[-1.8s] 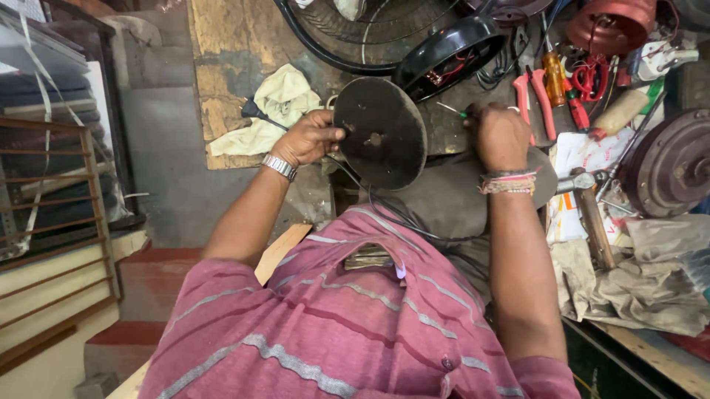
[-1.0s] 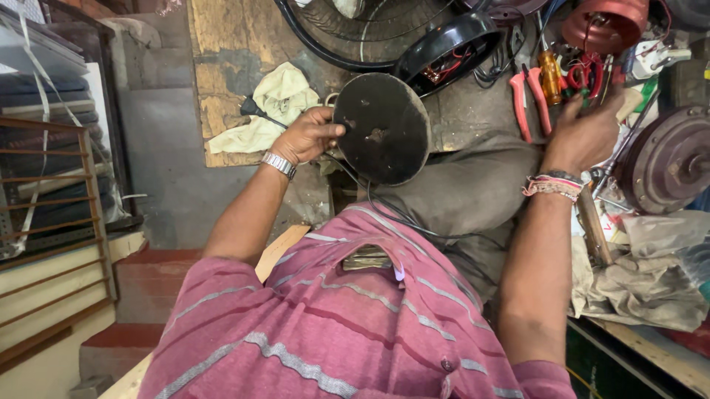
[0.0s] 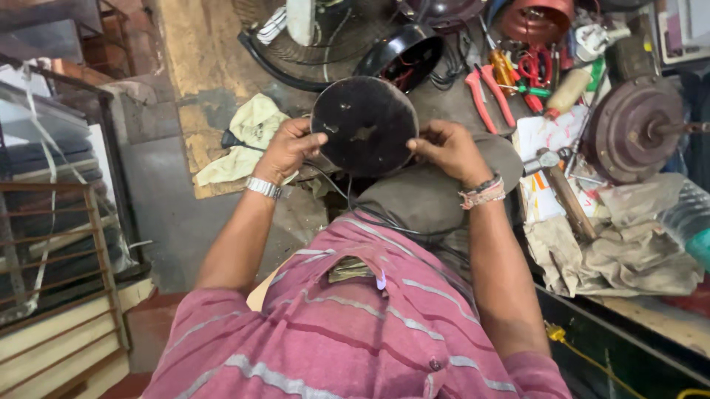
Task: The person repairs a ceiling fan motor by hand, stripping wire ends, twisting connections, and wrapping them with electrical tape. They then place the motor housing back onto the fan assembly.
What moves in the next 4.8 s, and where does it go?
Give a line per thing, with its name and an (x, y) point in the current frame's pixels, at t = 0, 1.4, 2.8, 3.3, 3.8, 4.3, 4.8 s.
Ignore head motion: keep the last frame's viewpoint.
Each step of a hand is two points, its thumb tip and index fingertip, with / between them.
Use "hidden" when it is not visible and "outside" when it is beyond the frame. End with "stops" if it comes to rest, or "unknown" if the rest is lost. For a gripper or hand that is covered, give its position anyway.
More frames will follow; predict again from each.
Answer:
round black cover plate: (364, 126) (393, 79) (391, 47) (521, 56) (420, 42) (387, 39) (380, 38)
black caged fan with round base housing: (397, 55) (379, 52) (382, 13) (396, 33) (374, 23) (364, 5) (353, 2)
left hand: (326, 138)/(329, 132) (365, 92)/(341, 58) (347, 45)/(335, 7) (339, 44)/(326, 4) (341, 44)/(328, 2) (340, 45)/(326, 0) (334, 46)/outside
right hand: (412, 144)/(414, 140) (410, 89)/(428, 82) (416, 94)/(419, 91) (483, 87)/(487, 74) (425, 93)/(431, 78) (399, 80)/(405, 65) (403, 78)/(423, 52)

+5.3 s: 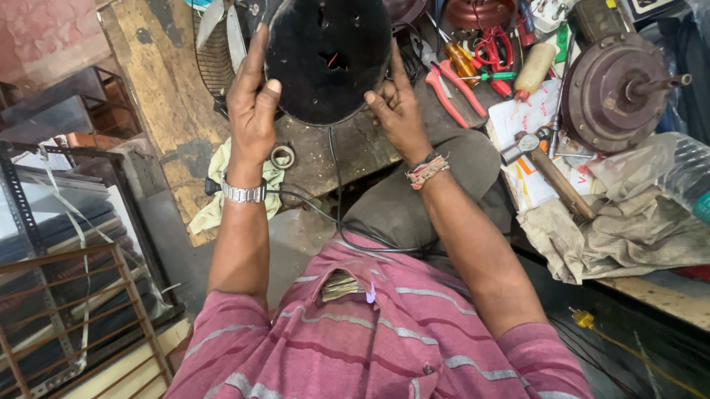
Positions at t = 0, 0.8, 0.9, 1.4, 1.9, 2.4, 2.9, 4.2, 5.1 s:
round black cover plate: (328, 55) (326, 58) (325, 59) (327, 60) (327, 60) (335, 57) (364, 45) (333, 58) (321, 59)
black caged fan with round base housing: (277, 35) (275, 36) (275, 35) (275, 36) (274, 37) (277, 40) (295, 58) (277, 41) (267, 26)
right hand: (365, 95)/(396, 42) (367, 96)/(394, 44) (368, 96)/(393, 44) (369, 99)/(393, 46) (370, 97)/(396, 44) (377, 96)/(400, 51) (409, 81)/(422, 53) (373, 97)/(395, 49) (366, 104)/(386, 55)

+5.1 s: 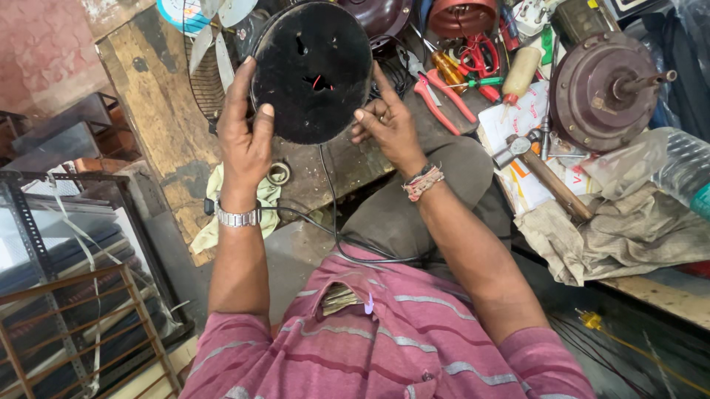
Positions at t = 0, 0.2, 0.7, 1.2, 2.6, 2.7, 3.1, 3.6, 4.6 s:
round black cover plate: (312, 74) (312, 74) (312, 78) (323, 73) (333, 71) (333, 70) (332, 65) (338, 61) (343, 60)
left hand: (268, 105)/(246, 64) (268, 104)/(247, 62) (275, 96)/(248, 57) (287, 91)/(262, 51) (300, 89)/(276, 50) (300, 88)/(275, 49) (299, 82)/(273, 41) (306, 76)/(282, 33) (311, 75)/(286, 32)
right hand: (360, 114)/(376, 65) (359, 113)/(376, 65) (381, 99)/(396, 66) (420, 88)/(437, 59) (468, 56)/(459, 49) (464, 56)/(459, 47) (449, 57)/(455, 48) (392, 95)/(390, 84) (339, 110)/(338, 100)

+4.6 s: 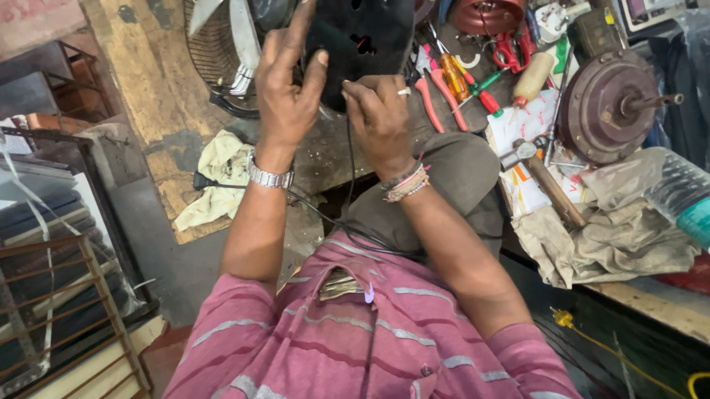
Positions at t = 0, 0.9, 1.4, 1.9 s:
left hand: (323, 53)/(305, 3) (315, 54)/(299, 5) (323, 57)/(308, 5) (332, 60)/(319, 7)
right hand: (346, 94)/(348, 84) (332, 89)/(348, 96) (343, 92)/(360, 91) (357, 90)/(368, 87)

